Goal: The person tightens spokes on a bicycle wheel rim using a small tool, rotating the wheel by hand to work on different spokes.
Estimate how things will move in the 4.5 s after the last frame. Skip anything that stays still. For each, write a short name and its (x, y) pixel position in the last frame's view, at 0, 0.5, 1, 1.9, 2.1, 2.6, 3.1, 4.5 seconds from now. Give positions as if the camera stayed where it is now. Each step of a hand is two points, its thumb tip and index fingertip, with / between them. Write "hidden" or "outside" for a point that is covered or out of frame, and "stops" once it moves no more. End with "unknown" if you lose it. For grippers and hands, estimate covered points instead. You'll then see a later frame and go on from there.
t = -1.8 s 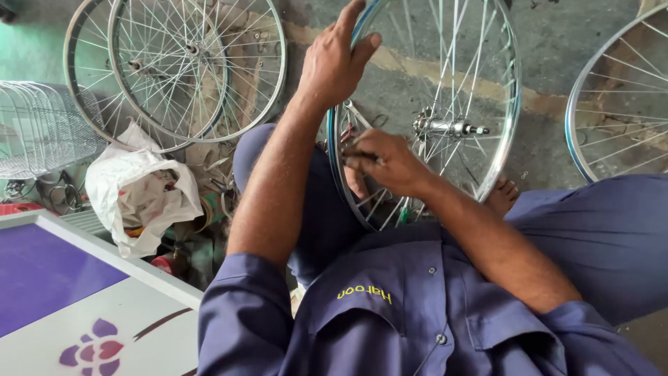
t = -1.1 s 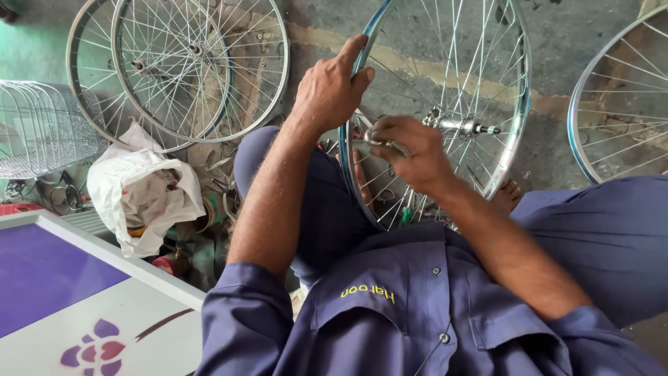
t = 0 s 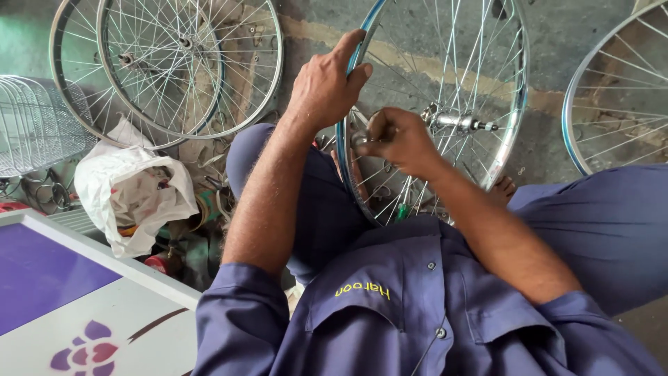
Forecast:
right hand: (358, 148)/(369, 135) (359, 158)/(357, 126) (357, 148)/(366, 137) (362, 149)/(360, 132) (356, 146)/(359, 128) (379, 158)/(376, 145) (354, 141)/(366, 121) (359, 146)/(358, 115)

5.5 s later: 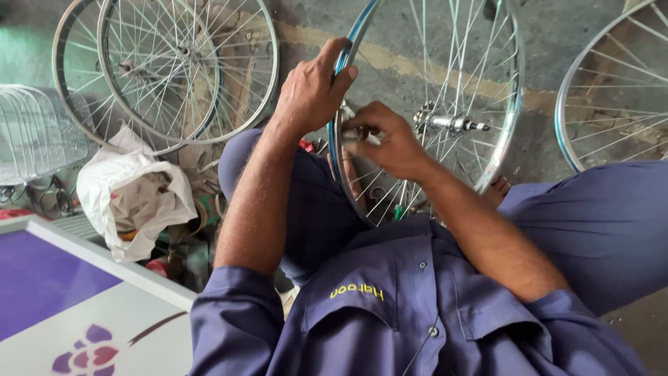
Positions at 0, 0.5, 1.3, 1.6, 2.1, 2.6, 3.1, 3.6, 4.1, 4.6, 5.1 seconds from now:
small round metal spoke wrench: (354, 134) (357, 135) (354, 190) (367, 174) (350, 155) (352, 154) (352, 154) (353, 153) (353, 154) (351, 155) (358, 154)
left hand: (352, 70)/(344, 43) (354, 71)/(346, 46) (350, 49)/(341, 20) (353, 67)/(343, 35) stops
right hand: (349, 147)/(346, 127) (348, 146)/(361, 127) (356, 193)/(347, 181) (367, 189)/(367, 177) (352, 165)/(351, 146) (345, 165)/(346, 141) (354, 163)/(352, 151) (342, 164)/(347, 145) (339, 163)/(347, 146) (352, 160)/(351, 152) (345, 167)/(346, 145)

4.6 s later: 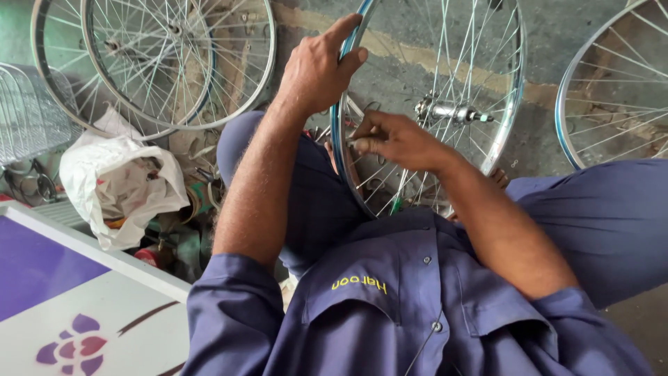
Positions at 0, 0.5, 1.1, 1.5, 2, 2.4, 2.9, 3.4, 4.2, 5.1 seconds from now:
small round metal spoke wrench: (356, 142) (363, 142) (358, 146) (381, 113) (360, 117) (358, 114) (358, 113) (361, 114) (364, 119) (350, 140)
left hand: (363, 54)/(355, 15) (364, 53)/(355, 14) (365, 43)/(356, 5) (355, 71)/(345, 31) (355, 57)/(347, 44) (363, 51)/(353, 30) (358, 54)/(349, 34) (363, 52)/(355, 29) (366, 48)/(356, 25) (357, 49)/(344, 13)
right hand: (356, 147)/(356, 139) (348, 155)/(350, 132) (359, 151)/(368, 148) (379, 126)/(383, 112) (347, 127)/(361, 106) (349, 127)/(361, 103) (359, 124)/(363, 110) (353, 127)/(366, 106) (354, 125)/(360, 111) (350, 139)/(345, 133)

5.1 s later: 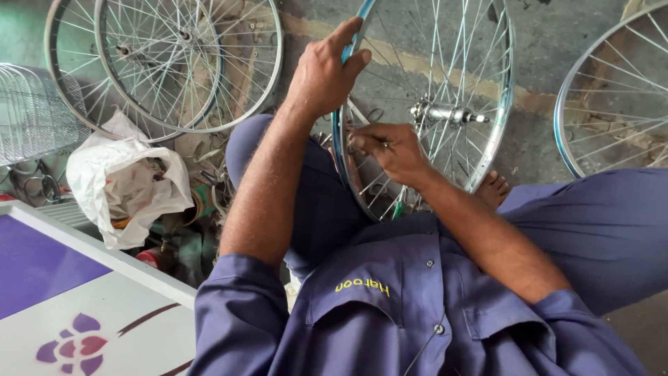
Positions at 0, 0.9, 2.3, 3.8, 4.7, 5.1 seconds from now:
small round metal spoke wrench: (356, 142) (361, 151) (361, 149) (359, 148) (365, 148) (366, 152)
left hand: (365, 55)/(354, 21) (371, 53)/(362, 21) (374, 54)/(365, 22) (375, 54)/(366, 20) (372, 55)/(363, 21) (372, 46)/(368, 10)
right hand: (357, 142)/(351, 135) (359, 162)/(364, 148) (363, 158)/(364, 148) (351, 153)/(363, 146) (356, 160)/(357, 140) (367, 150)/(362, 147)

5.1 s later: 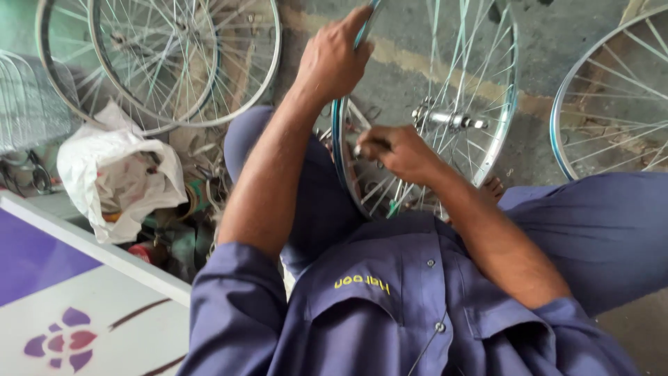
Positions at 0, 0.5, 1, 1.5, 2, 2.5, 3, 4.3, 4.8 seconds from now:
small round metal spoke wrench: (361, 150) (347, 129) (353, 138) (358, 139) (360, 137) (362, 140) (360, 136) (356, 132) (353, 164)
left hand: (369, 43)/(366, 7) (352, 63)/(345, 32) (356, 58)/(351, 38) (359, 56)/(354, 35) (356, 58)/(351, 36) (358, 59)/(354, 37) (359, 58)/(355, 35) (359, 58)/(354, 33) (371, 24)/outside
right hand: (362, 149)/(357, 145) (350, 134)/(346, 125) (357, 150)/(359, 138) (348, 151)/(359, 130) (354, 152)/(350, 129) (350, 149)/(366, 134) (355, 156)/(356, 123) (343, 147)/(357, 128) (353, 171)/(349, 165)

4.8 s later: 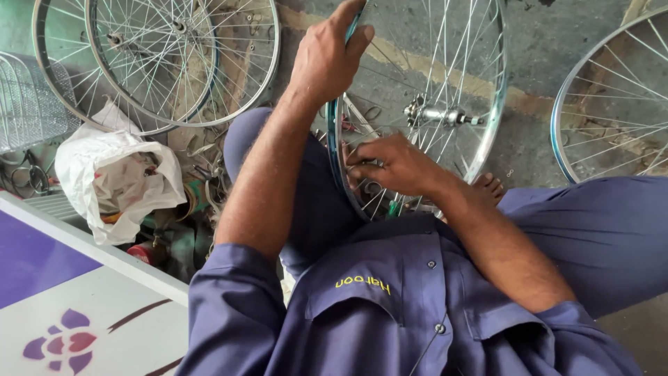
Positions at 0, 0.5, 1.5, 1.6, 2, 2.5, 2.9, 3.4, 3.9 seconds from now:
small round metal spoke wrench: (354, 167) (351, 134) (353, 142) (355, 141) (357, 141) (354, 140) (354, 143) (358, 140) (351, 140)
left hand: (373, 24)/outside (361, 57)/(350, 24) (359, 46)/(354, 26) (360, 45)/(356, 23) (359, 49)/(356, 29) (362, 47)/(357, 24) (363, 46)/(358, 21) (362, 46)/(357, 20) (359, 48)/(352, 23)
right hand: (354, 174)/(350, 168) (356, 138)/(352, 128) (346, 154)/(361, 134) (345, 154)/(348, 129) (347, 155)/(350, 125) (340, 150)/(349, 130) (350, 144)/(354, 129) (352, 154)/(353, 132) (346, 144)/(354, 129)

